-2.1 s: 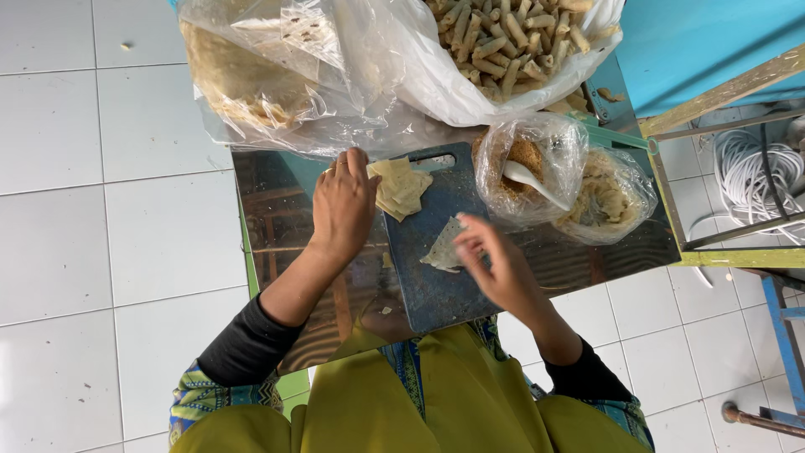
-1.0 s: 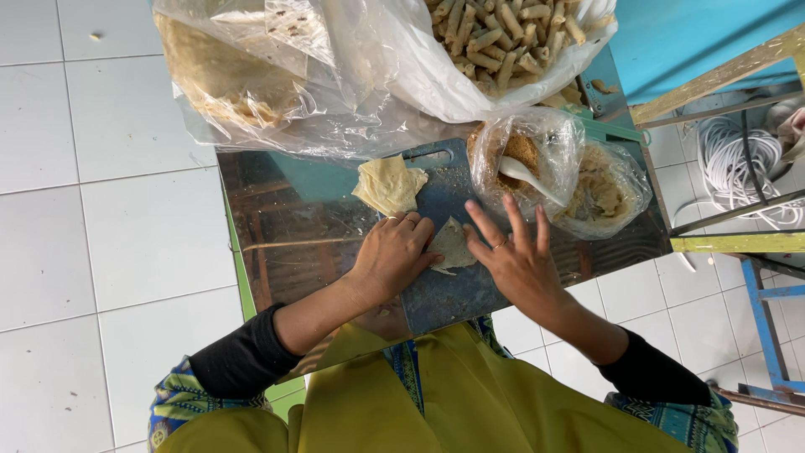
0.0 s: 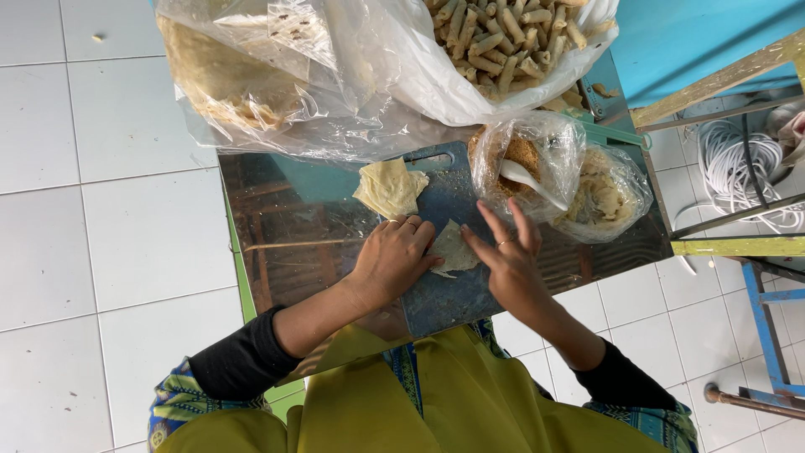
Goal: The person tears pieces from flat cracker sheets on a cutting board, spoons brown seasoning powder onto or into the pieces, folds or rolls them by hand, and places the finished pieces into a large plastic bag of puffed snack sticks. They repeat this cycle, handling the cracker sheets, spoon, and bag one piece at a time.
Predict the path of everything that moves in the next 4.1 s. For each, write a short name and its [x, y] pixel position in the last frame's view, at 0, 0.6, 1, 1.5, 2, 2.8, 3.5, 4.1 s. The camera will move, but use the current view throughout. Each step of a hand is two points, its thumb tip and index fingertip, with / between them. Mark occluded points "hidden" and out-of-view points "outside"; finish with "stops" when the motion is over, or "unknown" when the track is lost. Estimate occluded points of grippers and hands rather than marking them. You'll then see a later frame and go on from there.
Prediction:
stack of pale yellow wrapper sheets: [390, 187] [390, 187] [390, 187] [390, 187] [390, 187] [405, 186] [407, 196] [404, 186]
small pale wrapper scrap: hidden hidden hidden hidden hidden hidden [383, 191] [360, 181]
left hand: [440, 263]/[424, 239] [440, 263]/[425, 241] [439, 264]/[426, 240] [441, 266]/[427, 242] [435, 269]/[426, 244] [400, 182]/[390, 170] [365, 164]/[355, 161] [331, 170]/[314, 173]
right hand: [499, 248]/[463, 234] [495, 236]/[459, 217] [489, 251]/[462, 230] [463, 248]/[461, 241] [493, 268]/[470, 273] [412, 207]/[429, 160] [429, 179]/[432, 151] [436, 165]/[438, 145]

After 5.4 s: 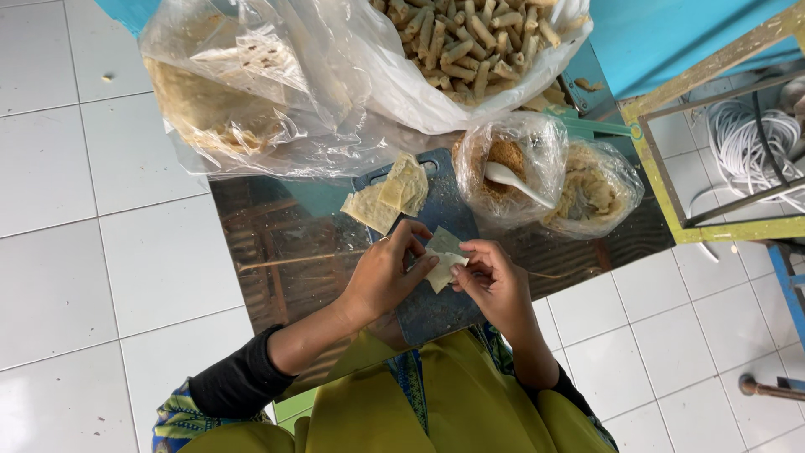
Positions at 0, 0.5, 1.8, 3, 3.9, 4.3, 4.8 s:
white plastic spoon: [514, 181] [514, 181] [524, 185] [467, 264] [517, 176] stops
thin translucent wrapper piece: [444, 247] [453, 254] [456, 258] [449, 247] [454, 250] [447, 248] [445, 245]
left hand: [433, 263]/[421, 239] [437, 275]/[415, 257] [442, 274]/[427, 253] [430, 269]/[426, 243] [431, 280]/[431, 255] [423, 278]/[435, 269] [432, 257]/[429, 252]
right hand: [456, 269]/[462, 246] [524, 217]/[541, 196] [561, 201]/[559, 194] [503, 259]/[501, 257] [475, 256]/[485, 250] [471, 254]/[475, 248] [455, 272]/[461, 252]

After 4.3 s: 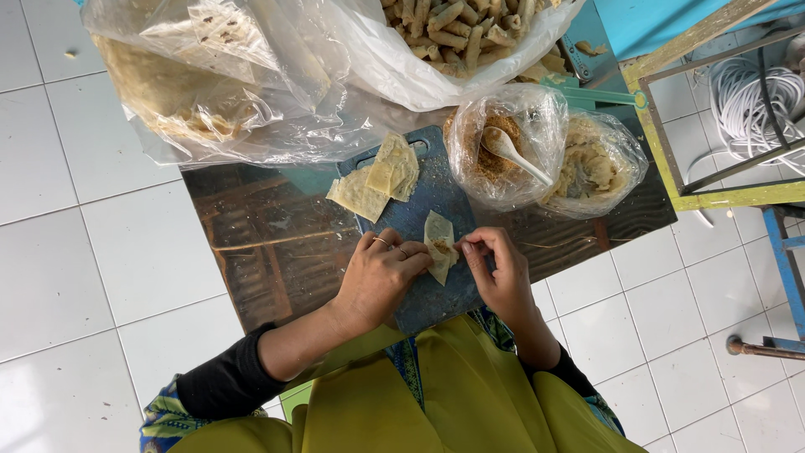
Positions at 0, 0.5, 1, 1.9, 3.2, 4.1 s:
thin translucent wrapper piece: [439, 242] [437, 238] [436, 234] [436, 230] [416, 218] hidden
stack of pale yellow wrapper sheets: [369, 186] [369, 186] [369, 186] [369, 186] [366, 196] [357, 202]
left hand: [415, 272]/[427, 262] [423, 250]/[420, 245] [421, 252]/[426, 240] [428, 248]/[422, 241] [360, 206]/[345, 188] [344, 203]/[324, 180]
right hand: [465, 245]/[469, 239] [449, 264]/[454, 243] [447, 246]/[442, 215] [448, 246]/[449, 238] [450, 228]/[420, 198] [371, 211]/[375, 191]

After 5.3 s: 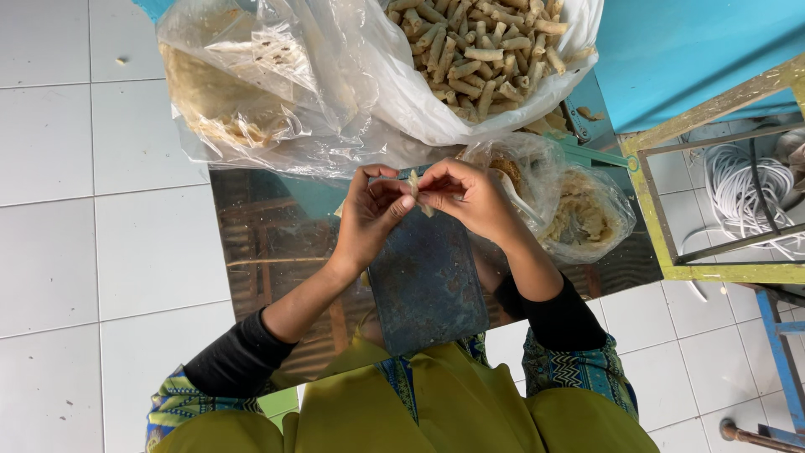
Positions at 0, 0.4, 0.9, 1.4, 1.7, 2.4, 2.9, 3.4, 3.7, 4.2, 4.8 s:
perforated wrapper piece: [416, 193] [402, 192] [399, 195] [400, 203] [403, 202] [388, 173] [396, 206] [431, 244] [436, 245] stops
torn pale wrapper piece: hidden hidden hidden hidden hidden [441, 155] [503, 130] [488, 138] [485, 139] [432, 237] [456, 233]
left hand: [408, 201]/[394, 177] [398, 198]/[379, 185] [407, 205]/[402, 185] [400, 206]/[397, 197] [395, 196]/[394, 193] [358, 174]/[363, 176] [398, 220]/[394, 205] [429, 256]/[439, 238] [421, 251]/[427, 241] [414, 252]/[403, 241] [413, 259]/[409, 252]
right hand: [424, 197]/[421, 187] [414, 200]/[413, 178] [415, 194]/[415, 177] [402, 205]/[397, 183] [421, 183]/[414, 174] [466, 146]/[468, 139] [537, 119]/[537, 109] [520, 125]/[519, 115] [514, 127]/[514, 117] [433, 238]/[426, 233] [442, 217]/[432, 219]

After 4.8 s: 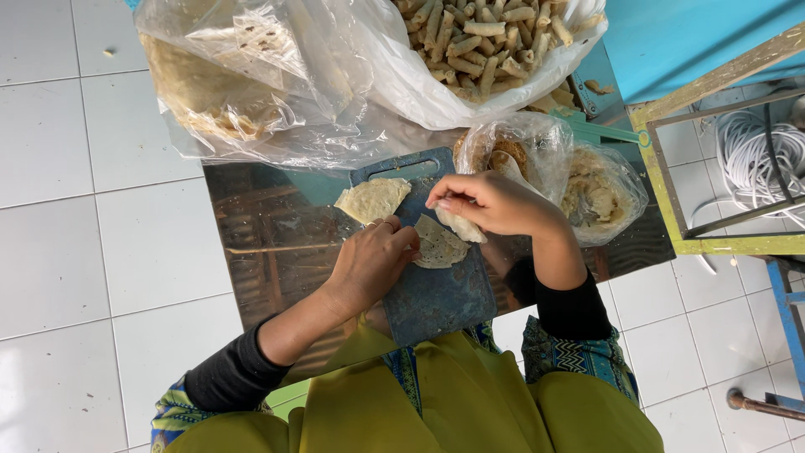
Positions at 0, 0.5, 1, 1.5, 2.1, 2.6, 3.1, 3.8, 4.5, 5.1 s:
perforated wrapper piece: [439, 245] [426, 269] [426, 269] [436, 262] [440, 264] [433, 273] [417, 273] [401, 276] stops
torn pale wrapper piece: [460, 224] [432, 235] [424, 248] [440, 247] [440, 247] [440, 247] [430, 254] [422, 255] stops
left hand: [417, 253]/[412, 245] [420, 237]/[411, 228] [420, 254]/[411, 229] [414, 249]/[396, 238] [417, 246]/[403, 242] [417, 253]/[407, 242] [414, 250]/[400, 232] stops
right hand: [445, 208]/[435, 209] [454, 209]/[438, 194] [434, 247]/[439, 229] [616, 213]/[607, 206] [609, 216]/[586, 188] [605, 217]/[586, 207] [452, 244]/[425, 227] [444, 242]/[419, 222] [459, 242]/[418, 227] [469, 240]/[432, 220]

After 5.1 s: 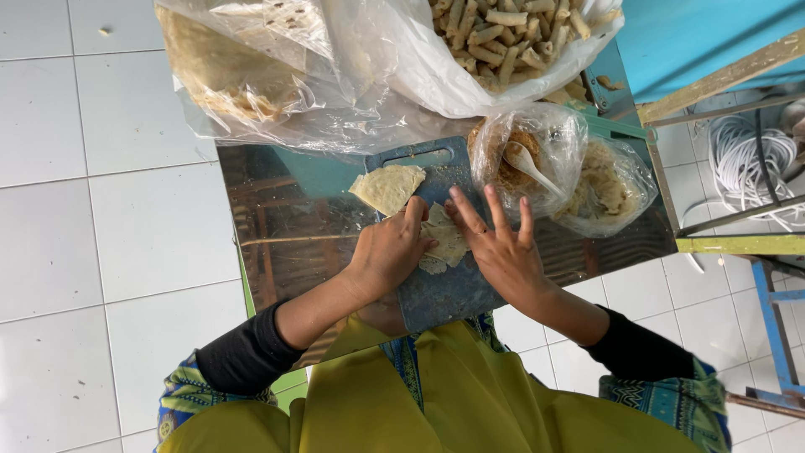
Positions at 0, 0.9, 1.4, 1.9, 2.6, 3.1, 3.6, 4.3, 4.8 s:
white plastic spoon: [531, 169] [531, 169] [531, 169] [531, 169] [534, 168] [533, 170] [535, 175] [476, 232] [475, 233]
right hand: [487, 227]/[452, 206] [474, 232]/[442, 217] [488, 214]/[455, 222] [481, 241]/[463, 243] [549, 187]/[553, 176] [558, 186]/[557, 173] [564, 185]/[559, 174] [515, 236]/[507, 226] [520, 243]/[514, 239]

